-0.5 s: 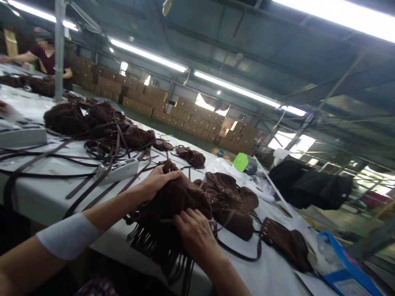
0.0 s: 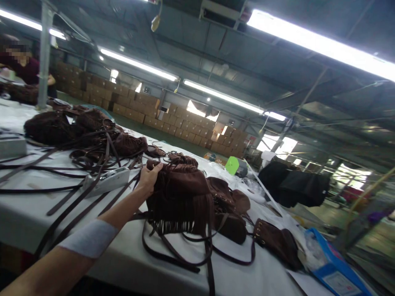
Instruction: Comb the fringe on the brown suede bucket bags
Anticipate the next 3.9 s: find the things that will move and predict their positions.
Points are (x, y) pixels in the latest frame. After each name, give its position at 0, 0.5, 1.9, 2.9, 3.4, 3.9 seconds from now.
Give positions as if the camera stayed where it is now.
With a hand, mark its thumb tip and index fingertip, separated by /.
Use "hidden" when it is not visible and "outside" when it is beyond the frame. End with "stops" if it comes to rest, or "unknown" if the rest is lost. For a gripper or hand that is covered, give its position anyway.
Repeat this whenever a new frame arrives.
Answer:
brown suede fringed bucket bag: (180, 196) (161, 214) (162, 177) (170, 175) (169, 189) (175, 180)
small comb: (180, 235) (199, 238) (201, 237) (207, 219) (210, 209) (151, 285)
left hand: (168, 164)/(163, 167) (158, 189)/(155, 186) (161, 162)/(156, 160) (158, 149)/(154, 149) (161, 159)/(156, 158) (162, 150)/(157, 151)

